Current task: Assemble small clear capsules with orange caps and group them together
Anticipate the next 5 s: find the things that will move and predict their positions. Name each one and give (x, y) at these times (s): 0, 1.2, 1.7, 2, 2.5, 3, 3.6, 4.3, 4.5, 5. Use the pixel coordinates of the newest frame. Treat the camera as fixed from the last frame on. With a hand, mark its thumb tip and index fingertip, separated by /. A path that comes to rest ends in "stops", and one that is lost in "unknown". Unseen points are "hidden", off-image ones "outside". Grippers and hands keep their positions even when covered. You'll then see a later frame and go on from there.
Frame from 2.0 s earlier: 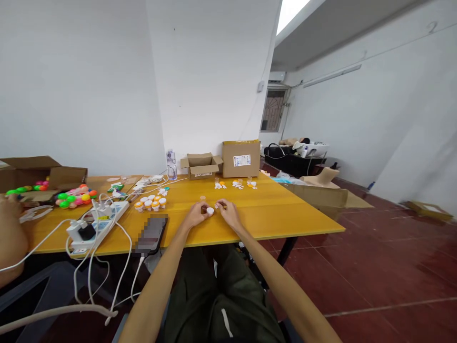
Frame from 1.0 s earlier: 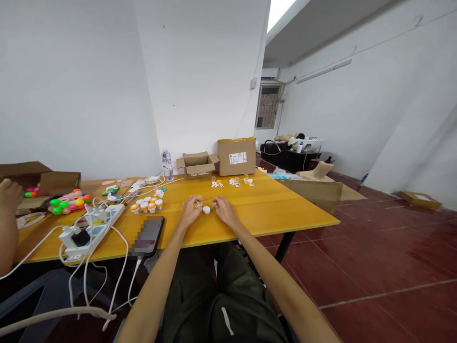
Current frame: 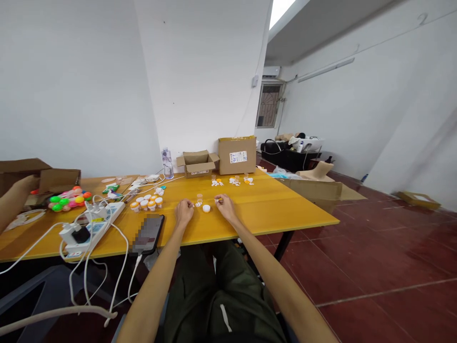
small white and orange toy parts: (217, 201) (207, 200) stops
left hand: (189, 206)/(192, 207) (204, 200)/(205, 200) (204, 200)/(205, 200) (204, 200)/(205, 201) (206, 199)/(203, 201) (207, 200)/(202, 202) (206, 198)/(202, 201) (209, 201)/(205, 201) stops
right hand: (215, 202)/(212, 201) (208, 201)/(204, 199) (203, 203)/(202, 199) (204, 203)/(202, 199) (205, 202)/(203, 198) (205, 202)/(203, 199) (204, 201)/(202, 200) (206, 199)/(206, 199) stops

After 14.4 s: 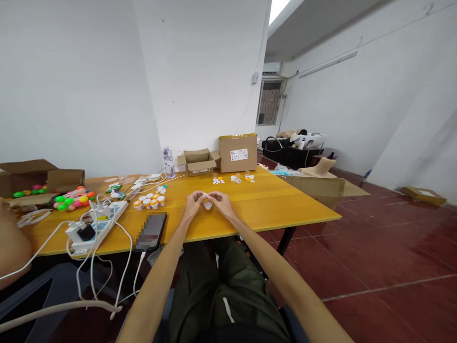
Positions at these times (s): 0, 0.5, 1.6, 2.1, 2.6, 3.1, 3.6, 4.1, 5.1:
small white and orange toy parts: (205, 195) (208, 195) (214, 192) (209, 194) (208, 193) (206, 195) stops
left hand: (207, 196)/(205, 196) (207, 196)/(207, 196) (198, 199)/(197, 200) (204, 197)/(203, 196) stops

